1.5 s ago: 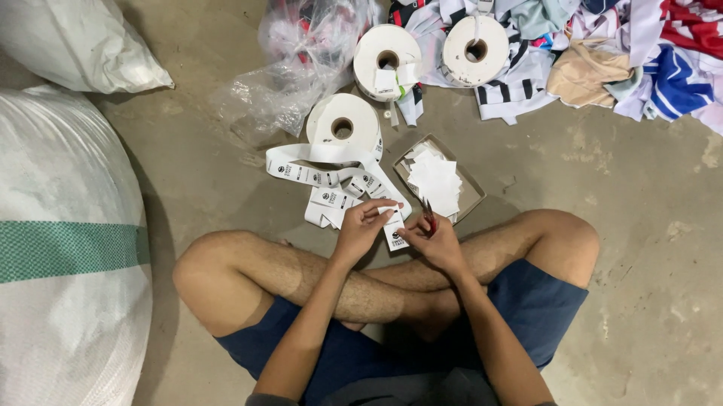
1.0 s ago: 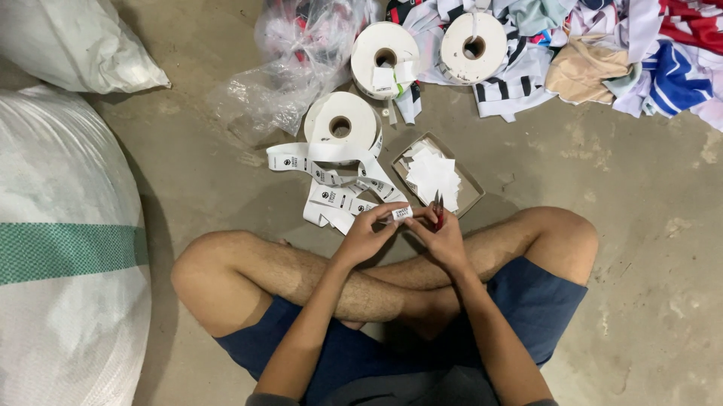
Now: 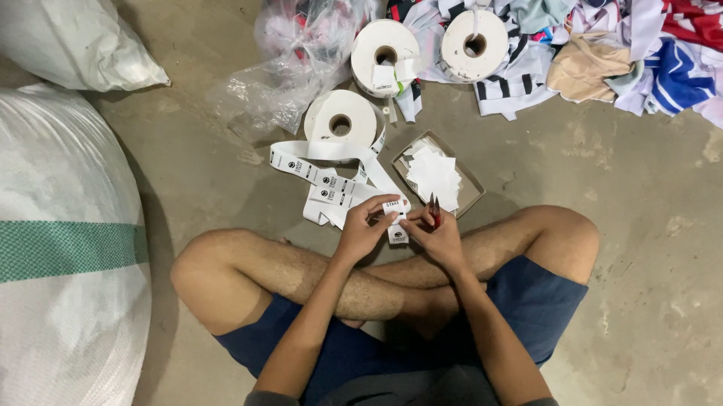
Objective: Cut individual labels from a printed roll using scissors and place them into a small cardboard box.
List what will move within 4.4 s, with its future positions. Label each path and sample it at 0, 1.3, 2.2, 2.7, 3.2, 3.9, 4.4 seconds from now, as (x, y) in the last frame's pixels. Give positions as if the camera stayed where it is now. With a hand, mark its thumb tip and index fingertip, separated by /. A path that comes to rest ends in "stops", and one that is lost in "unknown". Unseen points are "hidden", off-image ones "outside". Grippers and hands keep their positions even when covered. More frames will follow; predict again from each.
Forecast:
red-handled thread snips: (435, 211) (444, 210) stops
left hand: (396, 212)/(400, 193) (399, 215)/(401, 207) (400, 213)/(403, 205) (398, 214)/(400, 208) (396, 213)/(398, 207) (382, 201)/(385, 186) (403, 216)/(406, 204)
right hand: (402, 223)/(431, 226) (409, 215)/(437, 224) (410, 214)/(440, 223) (411, 214)/(439, 224) (431, 204)/(445, 218) (416, 210)/(433, 218) (413, 215)/(440, 223)

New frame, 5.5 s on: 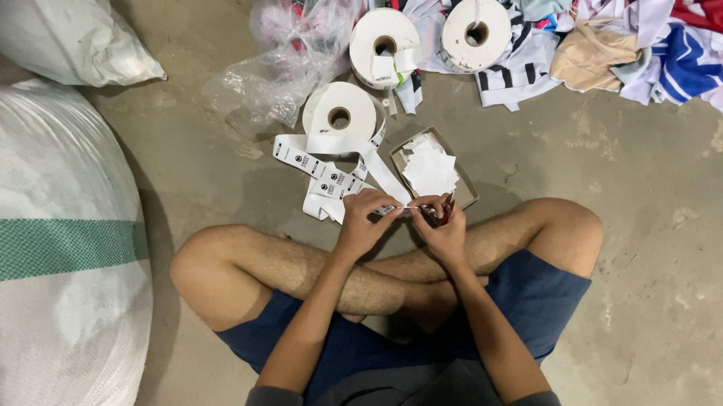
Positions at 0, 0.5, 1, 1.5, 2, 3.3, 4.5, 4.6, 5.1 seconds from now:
red-handled thread snips: (447, 208) (446, 207) (448, 209) (451, 208) (452, 208) (428, 231) stops
right hand: (409, 210)/(436, 219) (406, 210)/(436, 220) (410, 208)/(438, 219) (409, 208)/(440, 218) (411, 207)/(443, 216) (428, 217)/(421, 240) (425, 220)/(418, 241) (426, 218)/(420, 239) (427, 221)/(423, 237)

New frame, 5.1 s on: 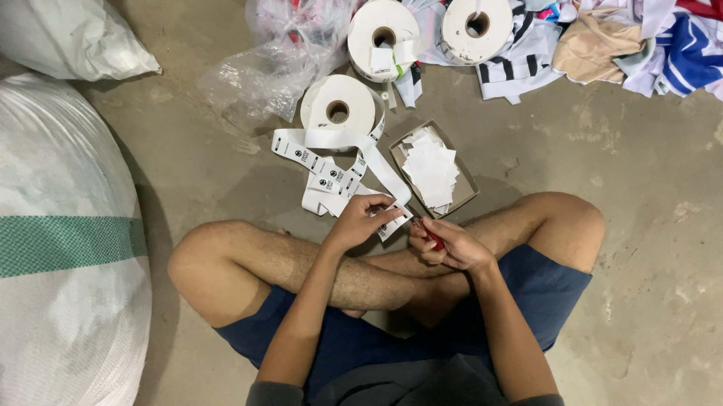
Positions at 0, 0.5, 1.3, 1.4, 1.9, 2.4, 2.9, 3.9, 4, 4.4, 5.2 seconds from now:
red-handled thread snips: (426, 230) (425, 230) (424, 230) (424, 230) (423, 229) (420, 228) (427, 213) (428, 219) (426, 218) (419, 218) (426, 220)
right hand: (425, 216)/(421, 233) (424, 219)/(421, 234) (421, 219)/(421, 234) (421, 219)/(421, 235) (421, 217)/(421, 233) (420, 216)/(420, 233) (430, 200)/(421, 219) (430, 204)/(417, 223) stops

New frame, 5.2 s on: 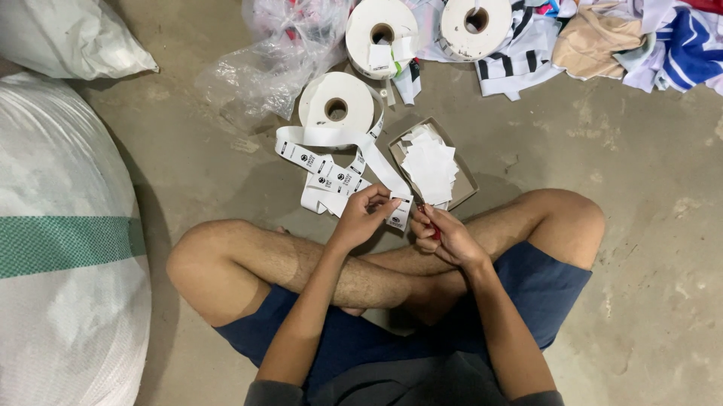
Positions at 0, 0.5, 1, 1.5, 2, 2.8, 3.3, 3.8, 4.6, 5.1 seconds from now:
red-handled thread snips: (426, 218) (419, 218) (412, 217) (410, 215) (408, 221) (416, 216) (415, 213) (405, 207) stops
left hand: (397, 202)/(395, 201) (400, 194)/(411, 207) (389, 197)/(390, 187) (397, 200)/(390, 187) (397, 194)/(394, 186) (393, 202)/(390, 197) (394, 200)/(393, 194) (391, 196)/(390, 190) (383, 198)/(382, 189) (380, 195)/(381, 192)
right hand: (426, 203)/(424, 220) (424, 208)/(415, 228) (420, 207)/(411, 234) (415, 207)/(408, 232) (411, 211)/(408, 236) (419, 205)/(414, 223) (417, 205)/(416, 221) (416, 212)/(406, 227) (405, 215)/(399, 222) (404, 217)/(401, 222)

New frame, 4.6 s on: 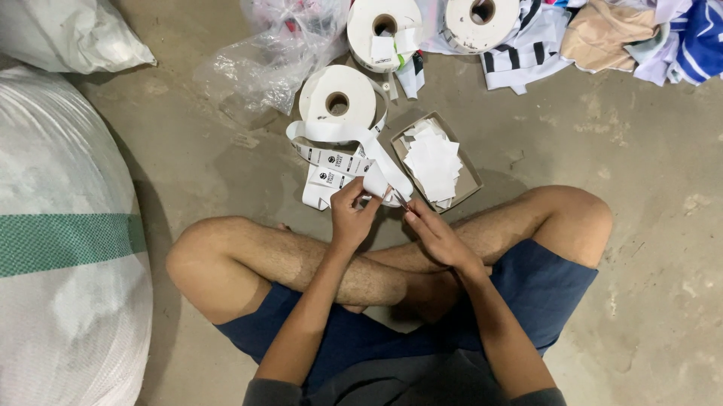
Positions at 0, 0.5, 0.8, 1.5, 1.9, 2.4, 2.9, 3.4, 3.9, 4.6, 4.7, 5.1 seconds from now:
red-handled thread snips: (404, 203) (404, 204) (403, 208) (407, 204) (379, 211) (461, 183) (428, 177) (420, 181) (428, 179) (463, 182) (480, 173) (478, 178)
single cut white label: hidden hidden (387, 217) (381, 237) (377, 237) (434, 182) hidden hidden hidden hidden hidden hidden
left hand: (385, 193)/(383, 184) (381, 190)/(383, 187) (379, 189)/(380, 184) (378, 184)/(372, 174) (358, 169)/(356, 169) (354, 170)/(352, 180) (364, 176)/(387, 178) (378, 188)/(351, 160) (384, 190)/(367, 169) (416, 218)/(410, 189) (407, 222)/(412, 210) (379, 184)/(368, 174)
right hand: (407, 210)/(400, 217) (406, 212)/(403, 217) (407, 214)/(404, 222) (391, 228)/(403, 215) (386, 245)/(393, 222) (434, 186)/(452, 189) (427, 184)/(430, 190) (421, 191)/(423, 183) (428, 189)/(425, 189) (432, 181)/(451, 189) (445, 172)/(468, 186) (444, 177)/(465, 189)

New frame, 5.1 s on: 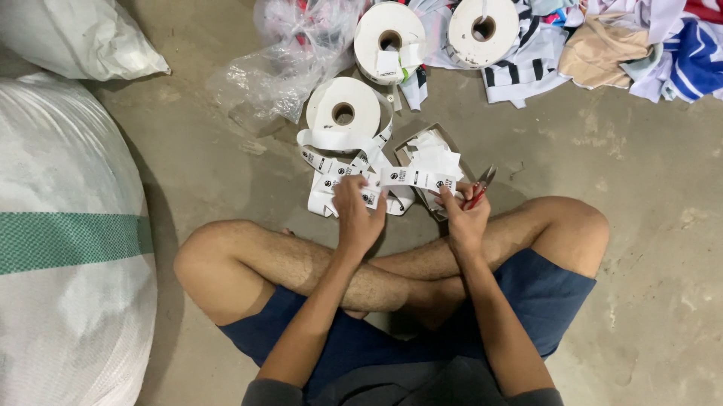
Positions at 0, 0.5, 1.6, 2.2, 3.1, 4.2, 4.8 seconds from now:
red-handled thread snips: (479, 188) (439, 188) (443, 200) (450, 196) (454, 199) (449, 203) (447, 200)
left hand: (382, 192)/(371, 183) (383, 192)/(380, 177) (414, 227)/(417, 200) (412, 228)/(416, 199) (389, 206)/(383, 175) (411, 219)/(416, 199) (406, 212)/(409, 185)
right hand: (445, 187)/(466, 199) (432, 197)/(429, 211) (414, 210)/(417, 209) (425, 201)/(425, 204) (443, 195)/(433, 212) (410, 215)/(442, 226) (412, 214)/(441, 221)

